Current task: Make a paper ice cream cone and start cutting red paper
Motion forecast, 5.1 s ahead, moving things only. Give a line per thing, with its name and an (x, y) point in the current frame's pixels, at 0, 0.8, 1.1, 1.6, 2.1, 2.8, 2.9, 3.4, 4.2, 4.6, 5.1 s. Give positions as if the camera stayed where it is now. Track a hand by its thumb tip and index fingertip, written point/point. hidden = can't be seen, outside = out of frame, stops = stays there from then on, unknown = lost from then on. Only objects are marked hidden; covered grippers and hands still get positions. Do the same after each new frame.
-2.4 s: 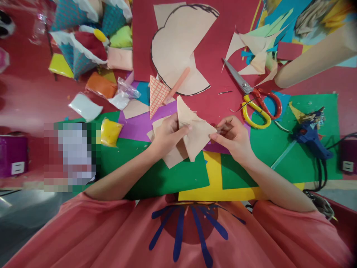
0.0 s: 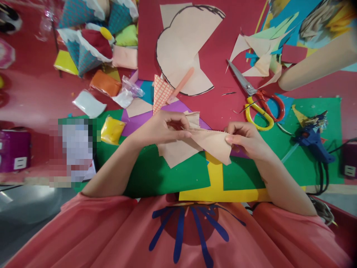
beige fabric triangle: (213, 142) (206, 123) (209, 116) (211, 117) (210, 116) (206, 120) (206, 120) (204, 124) (205, 124) (202, 135) (199, 135)
left hand: (195, 137)/(186, 134) (209, 139)/(208, 123) (205, 131)/(197, 125) (201, 132)/(200, 125) (199, 130)/(203, 117) (200, 126)/(200, 121) (200, 126)/(194, 114) (206, 130)/(199, 124) (200, 125)/(196, 121) (197, 122)/(196, 124) (196, 123)/(192, 125)
right hand: (223, 137)/(233, 142) (219, 129)/(226, 136) (222, 124)/(226, 132) (222, 124)/(227, 131) (223, 123)/(226, 130) (221, 123)/(223, 129) (220, 123)/(223, 129) (220, 124)/(222, 128) (224, 123)/(224, 120) (225, 124)/(223, 123) (222, 126)/(220, 126)

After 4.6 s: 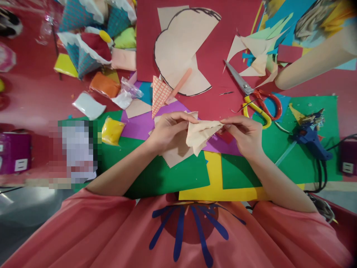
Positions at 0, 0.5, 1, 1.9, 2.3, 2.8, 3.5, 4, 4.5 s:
beige fabric triangle: (201, 134) (197, 134) (203, 145) (207, 141) (210, 143) (202, 148) (191, 134) (211, 139) (211, 137)
left hand: (195, 122)/(195, 123) (195, 122)/(191, 124) (204, 146)/(206, 131) (201, 136)/(195, 139) (201, 139)/(198, 133) (204, 139)/(195, 143) (191, 120)/(184, 127) (204, 137)/(194, 143) (198, 123)/(189, 132)
right hand: (223, 123)/(221, 122) (219, 125)/(218, 125) (205, 141)/(208, 141) (212, 130)/(213, 135) (213, 131)/(215, 137) (205, 140)/(210, 148) (225, 120)/(224, 128) (213, 133)/(220, 140) (214, 131)/(220, 137)

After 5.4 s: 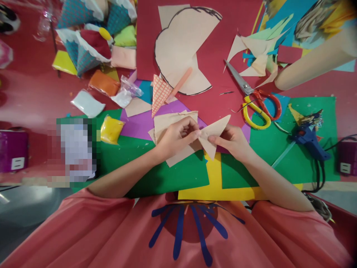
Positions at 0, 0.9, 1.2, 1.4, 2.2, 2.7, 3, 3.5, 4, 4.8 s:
beige fabric triangle: (213, 134) (215, 131) (217, 136) (216, 136) (210, 136) (209, 135) (211, 134) (211, 139) (214, 143) (213, 142)
left hand: (205, 132)/(195, 133) (207, 132)/(198, 131) (206, 131)/(202, 129) (205, 131)/(203, 129) (208, 133)/(207, 134) (208, 137)/(206, 134) (205, 136)/(204, 134) (203, 141)/(203, 141) (204, 142)/(206, 137) (207, 139)/(205, 138)
right hand: (206, 140)/(205, 134) (215, 130)/(212, 125) (216, 131)/(214, 128) (218, 128)/(213, 130) (220, 134)/(214, 144) (207, 136)/(208, 134) (211, 135)/(209, 134) (205, 142)/(204, 141) (207, 141)/(208, 142) (205, 143)/(207, 139)

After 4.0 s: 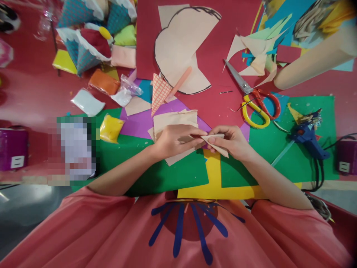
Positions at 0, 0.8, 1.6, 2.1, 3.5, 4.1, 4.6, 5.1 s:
beige fabric triangle: (214, 141) (212, 140) (209, 142) (206, 139) (206, 137) (204, 136) (204, 137) (202, 130)
left hand: (203, 140)/(205, 135) (206, 137)/(205, 137) (207, 135)/(204, 137) (201, 132)/(202, 134) (200, 144)/(199, 145) (209, 137)/(204, 137) (203, 139)/(203, 137) (189, 120)/(193, 110)
right hand: (207, 140)/(207, 141) (204, 141)/(207, 138) (208, 144)/(203, 145) (206, 143)/(202, 142) (203, 138)/(206, 142) (208, 139)/(210, 141) (205, 140)/(209, 136) (210, 131)/(210, 130)

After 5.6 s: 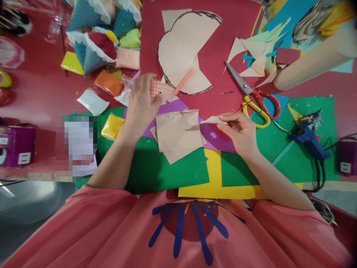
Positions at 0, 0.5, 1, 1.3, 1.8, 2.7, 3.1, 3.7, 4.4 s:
beige fabric triangle: (214, 121) (217, 121) (212, 131) (205, 133) (207, 136) hidden hidden hidden hidden
orange checkered paper cone: (156, 89) (187, 118) (195, 132) (195, 133) (197, 134) (197, 135) (197, 136) (199, 139) (200, 136)
left hand: (162, 94)/(157, 77) (189, 121)/(197, 106) (202, 142)/(203, 120) (200, 139)/(200, 124) (203, 140)/(195, 128) (201, 141)/(196, 133) (201, 144)/(196, 135) (200, 141)/(196, 136) (199, 136)/(195, 132)
right hand: (215, 125)/(219, 120) (220, 126)/(223, 126) (217, 137)/(212, 139) (213, 140)/(201, 139) (211, 139)/(209, 141) (215, 144)/(206, 141) (204, 156)/(193, 141) (195, 157)/(197, 148) (197, 158)/(196, 147)

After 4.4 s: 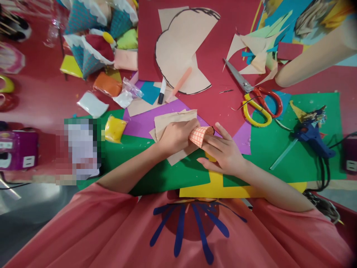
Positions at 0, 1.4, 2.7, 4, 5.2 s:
beige fabric triangle: hidden hidden hidden (202, 116) (206, 139)
orange checkered paper cone: (199, 136) (217, 119) (200, 127) (181, 97) (181, 97)
left hand: (198, 136)/(194, 132) (199, 124)/(198, 124) (188, 127)/(194, 120) (193, 119)/(194, 117) (211, 142)/(203, 139)
right hand: (196, 158)/(196, 147) (221, 124)/(212, 126) (206, 148)/(202, 143) (224, 130)/(217, 122) (208, 140)/(212, 143)

